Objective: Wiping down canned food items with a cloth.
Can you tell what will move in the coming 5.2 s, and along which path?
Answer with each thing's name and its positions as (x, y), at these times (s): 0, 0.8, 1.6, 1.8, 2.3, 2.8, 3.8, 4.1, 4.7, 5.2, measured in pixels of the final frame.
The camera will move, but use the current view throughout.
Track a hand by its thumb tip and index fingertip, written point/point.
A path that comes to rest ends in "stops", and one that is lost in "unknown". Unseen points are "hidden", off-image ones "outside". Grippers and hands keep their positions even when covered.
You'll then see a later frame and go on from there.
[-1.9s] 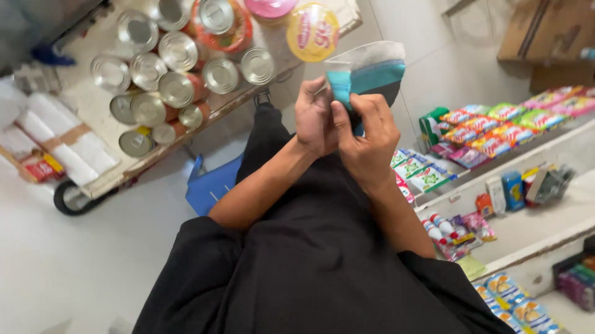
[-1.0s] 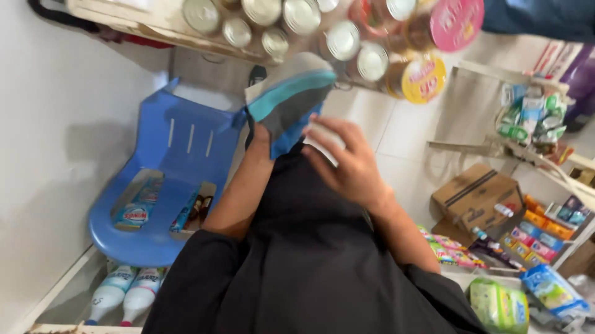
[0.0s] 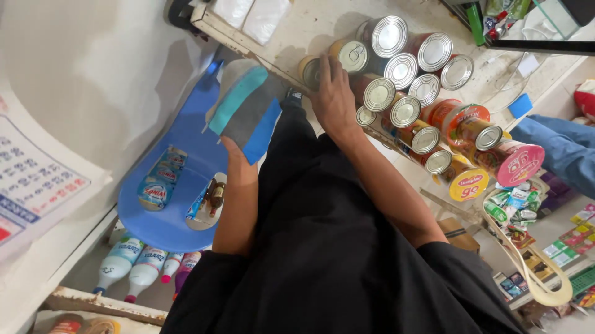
striped teal, grey and blue cloth: (246, 111) (279, 118) outside outside outside outside outside outside outside outside
yellow-labelled pull-tab can: (347, 57) (364, 215) outside outside outside outside outside outside outside outside
left hand: (248, 128)/(264, 126) (262, 171)/(281, 160) outside outside outside outside outside outside outside outside
right hand: (312, 93)/(324, 53) (338, 181)/(410, 119) outside outside outside outside outside outside outside outside

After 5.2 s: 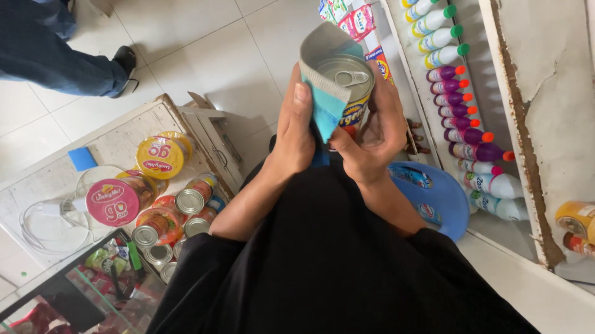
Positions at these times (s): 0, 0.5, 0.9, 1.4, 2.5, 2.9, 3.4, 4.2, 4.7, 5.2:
striped teal, grey and blue cloth: (324, 95) (317, 87) (320, 90) (321, 95) (336, 90) (342, 91) (347, 97) (348, 104) (346, 115) (340, 106)
yellow-labelled pull-tab can: (347, 93) (343, 98) (347, 103) (350, 107) (362, 103) (370, 100) (374, 93) (375, 98) (371, 104) (370, 99)
left hand: (302, 86)/(325, 48) (294, 87)/(313, 52) (303, 98)/(318, 55) (312, 103)/(324, 58) (341, 102)/(334, 54) (344, 110)/(354, 68) (351, 112)/(352, 60) (354, 126)/(352, 56) (349, 125)/(352, 63) (352, 134)/(352, 59)
right hand: (329, 128)/(369, 66) (323, 132)/(365, 70) (318, 139)/(372, 75) (322, 143)/(375, 83) (331, 139)/(388, 82) (343, 136)/(399, 80) (351, 127)/(405, 77) (360, 135)/(397, 79) (354, 147)/(395, 88) (357, 142)/(391, 77)

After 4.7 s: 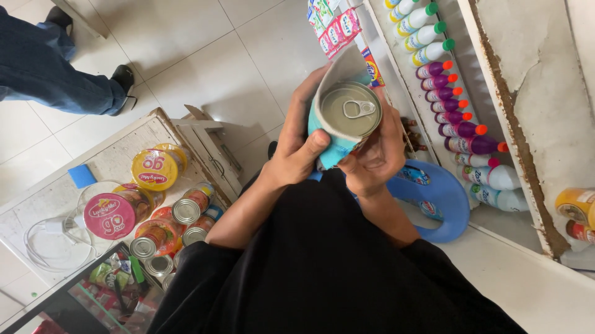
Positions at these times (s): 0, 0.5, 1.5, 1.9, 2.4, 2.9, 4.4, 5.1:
striped teal, grey and blue cloth: (327, 125) (321, 117) (325, 121) (321, 116) (321, 121) (321, 126) (316, 117) (317, 116)
yellow-labelled pull-tab can: (351, 112) (350, 108) (349, 111) (348, 110) (347, 107) (342, 112) (333, 106) (335, 105)
left hand: (329, 135)/(329, 75) (335, 143)/(328, 70) (323, 147)/(327, 74) (324, 145)/(328, 78) (342, 148)/(327, 82) (345, 154)/(324, 73) (328, 132)/(310, 69) (329, 137)/(310, 67)
right hand: (339, 155)/(374, 95) (343, 150)/(370, 84) (344, 160)/(377, 92) (335, 161)/(379, 90) (332, 142)/(378, 92) (325, 147)/(373, 98) (325, 145)/(353, 94) (325, 151)/(358, 94)

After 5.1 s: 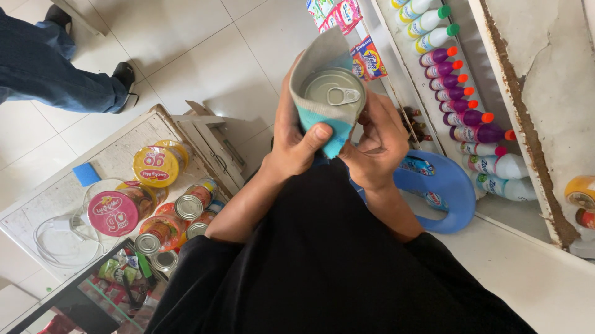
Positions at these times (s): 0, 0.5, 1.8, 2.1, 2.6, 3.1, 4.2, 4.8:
striped teal, grey and blue cloth: (318, 111) (318, 111) (320, 111) (324, 110) (323, 112) (323, 113) (322, 113) (331, 110)
yellow-labelled pull-tab can: (336, 100) (339, 101) (343, 97) (346, 97) (343, 97) (345, 98) (340, 100) (354, 95)
left hand: (330, 133)/(309, 61) (325, 136)/(320, 76) (334, 126)/(325, 67) (339, 129)/(329, 67) (335, 129)/(325, 65) (335, 132)/(325, 65) (333, 130)/(323, 61) (345, 129)/(333, 61)
right hand: (327, 147)/(360, 88) (328, 147)/(365, 88) (330, 139)/(375, 84) (333, 142)/(377, 84) (327, 140)/(371, 82) (334, 145)/(373, 82) (331, 147)/(368, 86) (342, 143)/(375, 81)

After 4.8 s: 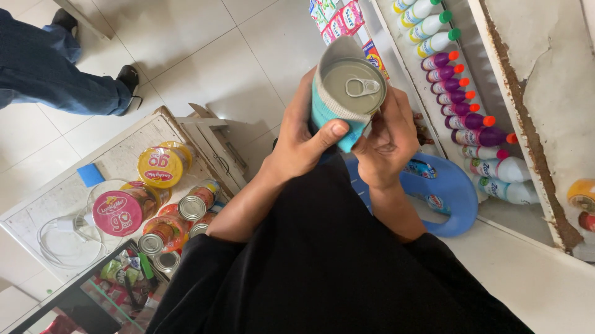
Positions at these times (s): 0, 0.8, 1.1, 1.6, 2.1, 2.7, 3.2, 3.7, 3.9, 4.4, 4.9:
striped teal, grey and blue cloth: (331, 109) (327, 105) (334, 109) (339, 110) (326, 110) (319, 118) (321, 116) (318, 110) (316, 107) (317, 105) (323, 106)
yellow-labelled pull-tab can: (353, 95) (345, 95) (351, 96) (352, 97) (348, 105) (341, 119) (340, 110) (341, 111) (339, 110) (341, 109) (344, 105)
left hand: (344, 128)/(332, 62) (341, 125)/(328, 63) (346, 129)/(329, 56) (349, 123)/(338, 67) (331, 115)/(336, 74) (320, 120)/(336, 92) (317, 119)/(331, 88) (318, 107)/(335, 93) (314, 105)/(332, 95) (318, 98)/(328, 95) (323, 97)/(330, 89)
right hand: (342, 143)/(374, 81) (337, 141)/(366, 85) (335, 138)/(373, 88) (336, 131)/(375, 92) (336, 141)/(374, 91) (323, 149)/(365, 101) (331, 147)/(364, 96) (317, 145)/(364, 99) (330, 138)/(355, 101) (322, 138)/(350, 96) (336, 131)/(359, 99)

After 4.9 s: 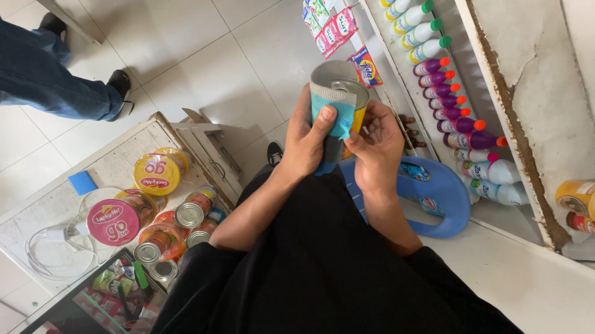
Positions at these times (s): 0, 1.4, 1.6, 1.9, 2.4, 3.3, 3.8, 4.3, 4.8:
yellow-labelled pull-tab can: (350, 109) (349, 117) (352, 115) (358, 119) (350, 112) (358, 115) (353, 108) (351, 109) (356, 110)
left hand: (333, 102)/(337, 94) (331, 98)/(343, 98) (335, 94)/(343, 95) (340, 98)/(350, 88) (333, 93)/(339, 77) (343, 103)/(352, 80) (339, 98)/(340, 73) (330, 97)/(340, 92) (330, 101)/(341, 77)
right hand: (340, 134)/(361, 104) (365, 119)/(354, 101) (346, 133)/(351, 105) (367, 130)/(355, 110) (333, 138)/(358, 99) (372, 127)/(366, 101) (345, 135)/(357, 98) (347, 131)/(364, 102) (362, 126)/(364, 102)

